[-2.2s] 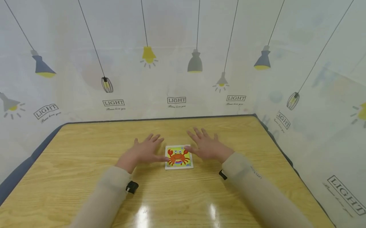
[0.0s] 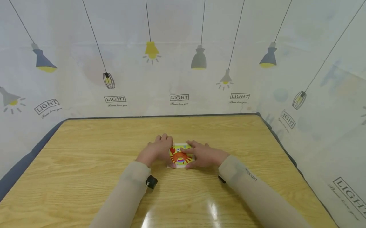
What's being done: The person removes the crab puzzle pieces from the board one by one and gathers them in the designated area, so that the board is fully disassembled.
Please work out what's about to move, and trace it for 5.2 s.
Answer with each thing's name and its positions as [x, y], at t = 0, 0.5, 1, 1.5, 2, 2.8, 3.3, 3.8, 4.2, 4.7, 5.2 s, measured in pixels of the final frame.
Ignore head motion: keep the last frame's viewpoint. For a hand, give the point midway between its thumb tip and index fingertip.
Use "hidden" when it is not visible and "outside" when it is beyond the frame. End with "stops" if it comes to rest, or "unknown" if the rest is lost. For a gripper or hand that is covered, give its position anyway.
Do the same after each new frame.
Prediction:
puzzle piece with open red crab claw: [173, 149] [173, 149] [173, 149] [173, 149] [173, 148] [173, 148] [173, 148] [172, 149] [172, 149] [173, 149] [187, 136]

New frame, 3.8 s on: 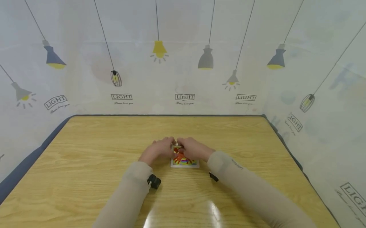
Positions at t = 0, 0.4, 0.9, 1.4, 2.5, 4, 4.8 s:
puzzle piece with open red crab claw: [177, 148] [177, 148] [178, 148] [192, 136] [215, 142] stops
right hand: [180, 148] [180, 147] [181, 147] [194, 137] [189, 150] [181, 147] [182, 150]

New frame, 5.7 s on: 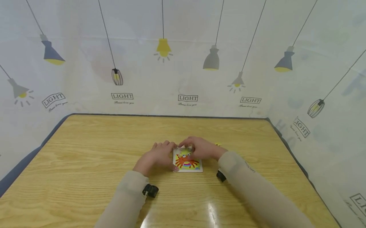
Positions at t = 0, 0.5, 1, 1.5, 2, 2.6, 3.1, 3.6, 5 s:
puzzle piece with crab eyes: [185, 153] [185, 153] [184, 153] [211, 134] [231, 143] [227, 146] [228, 146] hidden [229, 146]
right hand: [183, 152] [188, 153] [185, 153] [212, 134] [230, 143] [228, 145] [229, 145] [199, 148] [198, 151]

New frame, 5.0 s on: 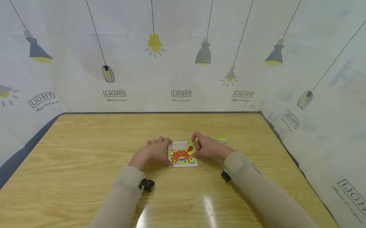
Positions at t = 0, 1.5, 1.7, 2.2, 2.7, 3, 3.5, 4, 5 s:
puzzle piece with round red crab claw: [190, 148] [189, 147] [189, 147] [194, 139] [221, 130] [231, 132] [235, 140] stops
right hand: [192, 147] [188, 144] [188, 144] [195, 138] [221, 130] [230, 131] [234, 139] stops

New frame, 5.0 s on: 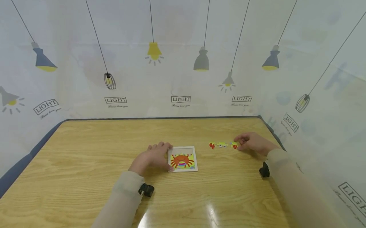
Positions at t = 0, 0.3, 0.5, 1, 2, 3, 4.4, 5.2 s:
right hand: [233, 144] [234, 141] [228, 132] [185, 143] [178, 156] [179, 157] [179, 154] [178, 154]

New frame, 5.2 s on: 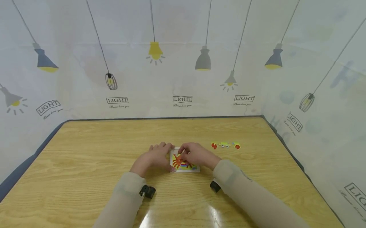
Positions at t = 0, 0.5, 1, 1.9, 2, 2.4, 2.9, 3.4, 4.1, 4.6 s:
puzzle piece with crab legs: [177, 158] [179, 157] [188, 140] [245, 141] [246, 143] [246, 144] [245, 145] [246, 146] [216, 157] [216, 156]
right hand: [180, 154] [178, 155] [189, 140] [242, 139] [243, 141] [242, 143] [243, 144] [243, 146] [216, 157] [216, 155]

